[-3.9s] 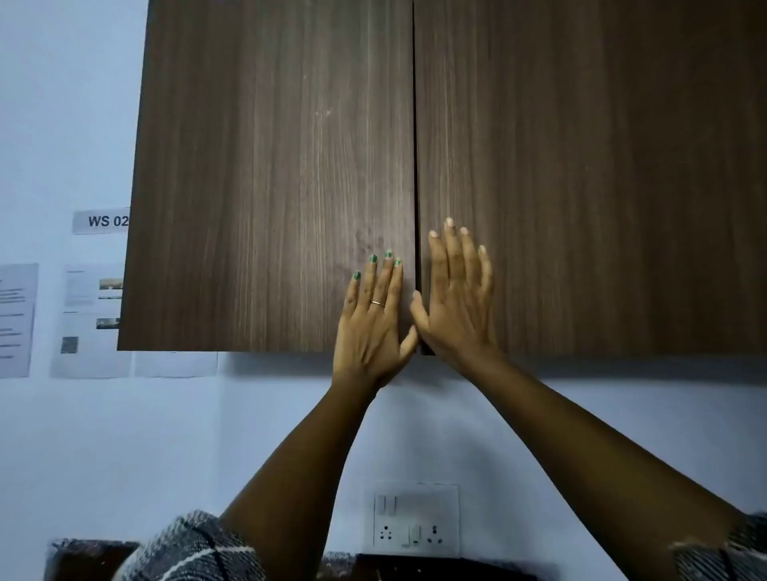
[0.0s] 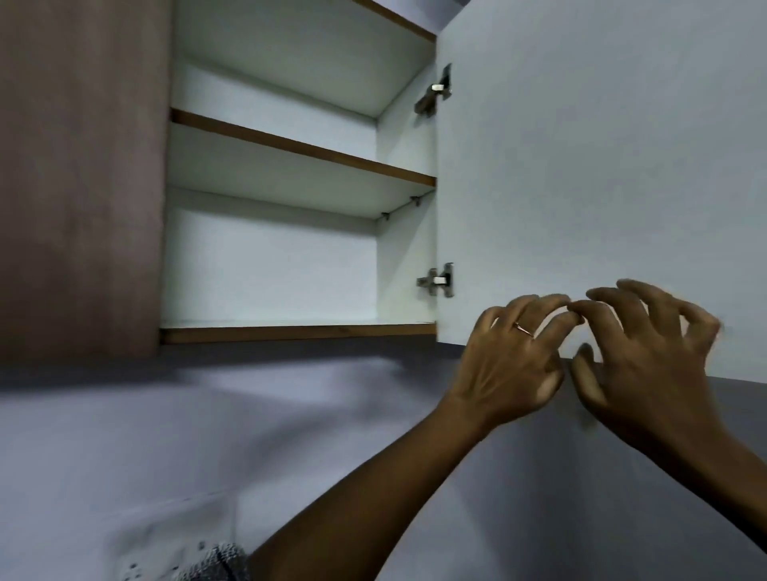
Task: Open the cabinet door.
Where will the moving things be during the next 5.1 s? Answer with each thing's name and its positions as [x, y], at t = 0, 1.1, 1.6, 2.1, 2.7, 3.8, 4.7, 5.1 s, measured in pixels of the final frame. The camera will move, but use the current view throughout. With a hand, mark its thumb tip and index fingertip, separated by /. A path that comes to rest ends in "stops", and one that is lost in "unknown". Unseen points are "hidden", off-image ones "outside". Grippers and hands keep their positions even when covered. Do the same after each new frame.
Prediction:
wood-grain cabinet door: [81, 180] outside outside outside hidden hidden outside outside

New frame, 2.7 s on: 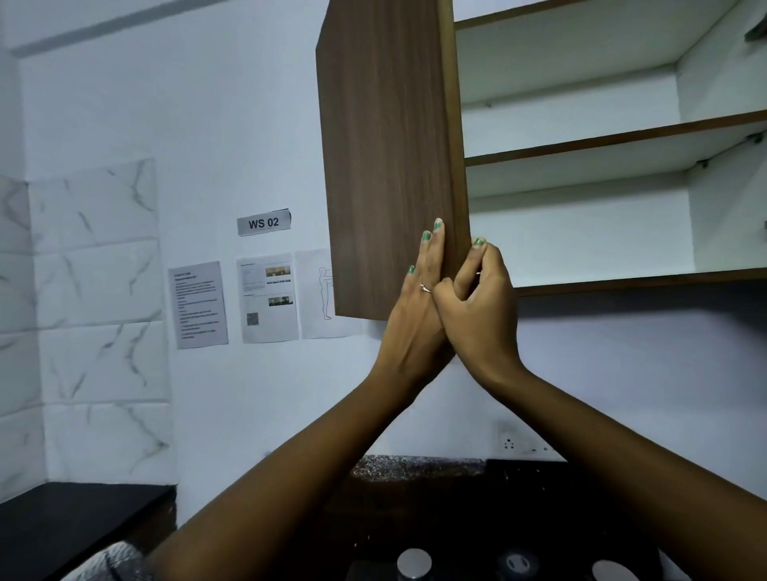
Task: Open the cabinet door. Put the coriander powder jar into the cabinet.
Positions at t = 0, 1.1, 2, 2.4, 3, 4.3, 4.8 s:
wood-grain cabinet door: [389, 156] [240, 155] [281, 276] stops
grey-lidded coriander powder jar: hidden hidden outside outside outside [688, 534] [600, 450]
left hand: [472, 306]/[466, 245] [162, 331]/[153, 271] [380, 399]/[389, 363] [577, 518]/[578, 476] outside [726, 556]/[667, 501] [611, 454]/[594, 439]
right hand: [443, 277]/[461, 249] [160, 332]/[194, 293] [397, 389]/[392, 385] [604, 499]/[593, 501] outside [702, 513]/[696, 499] [640, 457]/[593, 450]

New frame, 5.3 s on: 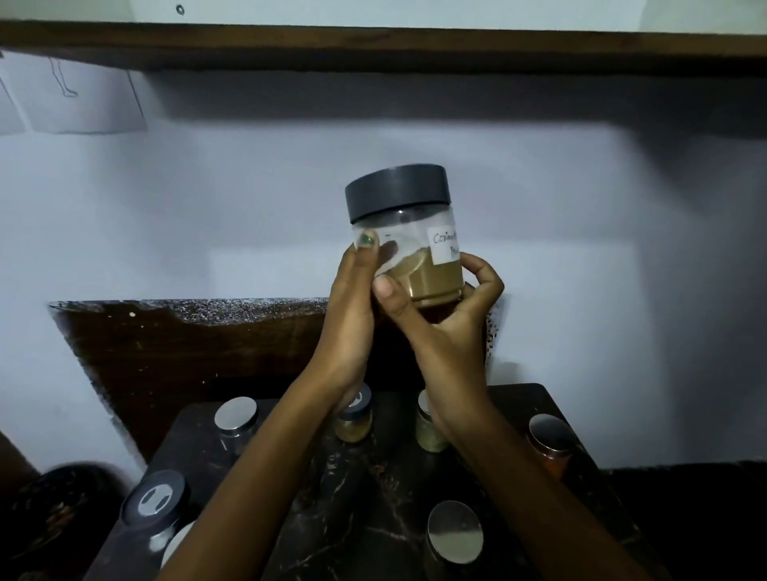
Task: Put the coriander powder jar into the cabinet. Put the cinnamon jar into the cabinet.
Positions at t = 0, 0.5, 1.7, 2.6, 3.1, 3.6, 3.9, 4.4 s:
grey-lidded coriander powder jar: [405, 237] [405, 223] [340, 150] outside outside outside stops
left hand: [375, 236]/[402, 234] [352, 231]/[402, 231] [268, 180]/[284, 140] outside outside outside [47, 24]/outside [220, 439]/[217, 395]
right hand: [380, 286]/[448, 251] [384, 294]/[446, 233] [300, 234]/[400, 134] outside outside outside [86, 25]/outside [244, 404]/[254, 353]

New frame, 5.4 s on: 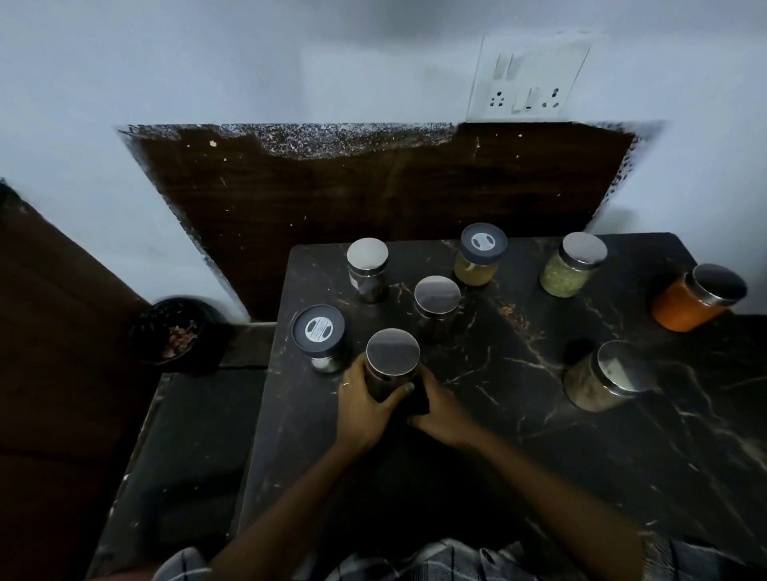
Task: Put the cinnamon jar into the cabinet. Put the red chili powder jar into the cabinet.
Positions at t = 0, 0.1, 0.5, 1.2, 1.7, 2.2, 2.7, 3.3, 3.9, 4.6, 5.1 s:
steel-lidded cinnamon jar: [393, 364] [400, 346] [471, 194] hidden hidden hidden hidden hidden hidden hidden hidden
left hand: [414, 386]/[376, 351] [422, 370]/[380, 333] [491, 224]/[431, 185] unknown
right hand: [406, 419]/[404, 357] [398, 398]/[407, 340] [448, 252]/[481, 197] outside unknown

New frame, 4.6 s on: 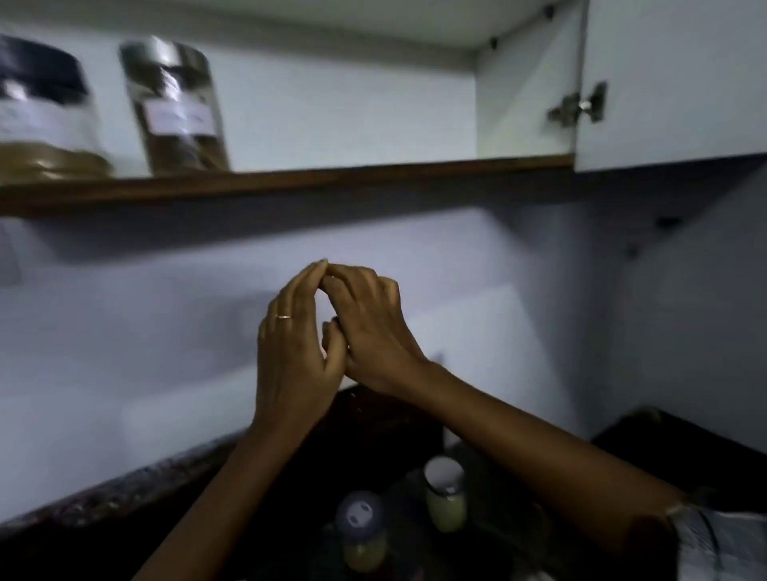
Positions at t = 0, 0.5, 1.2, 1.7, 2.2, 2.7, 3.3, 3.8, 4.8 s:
steel-lidded red chili powder jar: hidden [575, 479] [552, 473] [546, 461] [511, 358] [468, 266] [466, 169] [453, 155] [344, 68]
left hand: [332, 319]/[319, 263] [541, 442]/[523, 392] [570, 503]/[535, 463] [557, 481]/[530, 453] [514, 366]/[476, 343] [456, 264]/[411, 245] [417, 182]/[418, 179] [368, 170]/[391, 177] [330, 151]/[286, 90]
right hand: [333, 328]/[313, 277] [547, 432]/[529, 388] [558, 492]/[567, 464] [548, 475]/[556, 455] [499, 379]/[511, 348] [443, 287]/[469, 236] [425, 246]/[476, 216] [438, 233]/[478, 157] [315, 138]/[371, 78]

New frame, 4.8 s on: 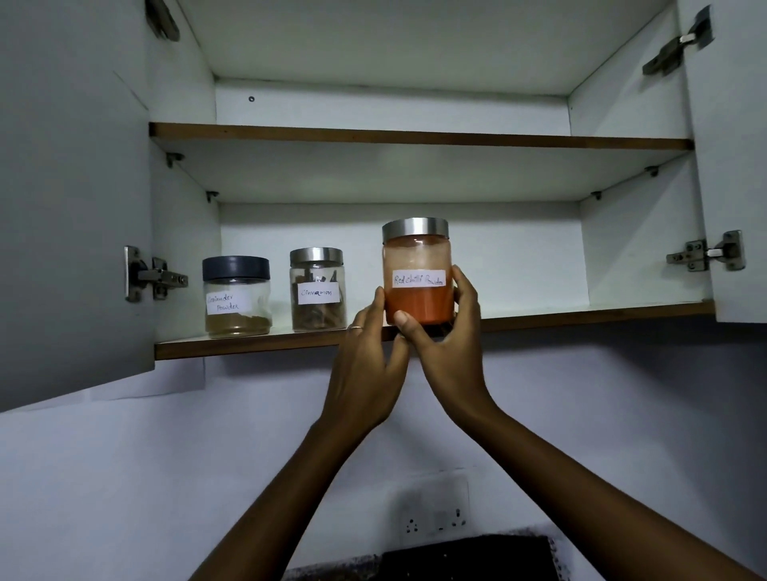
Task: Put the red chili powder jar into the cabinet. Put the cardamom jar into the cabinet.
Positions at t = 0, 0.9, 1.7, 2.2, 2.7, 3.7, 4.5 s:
steel-lidded red chili powder jar: [418, 273] [393, 284] stops
steel-lidded cinnamon jar: hidden hidden outside outside outside outside [529, 454]
left hand: [409, 322]/[381, 277] [397, 338]/[365, 297] outside/[450, 535] outside outside outside/[523, 531] [526, 426]/[510, 414]
right hand: [397, 314]/[447, 265] [376, 311]/[411, 297] [547, 555]/[557, 503] outside outside outside/[574, 565] [495, 480]/[554, 427]

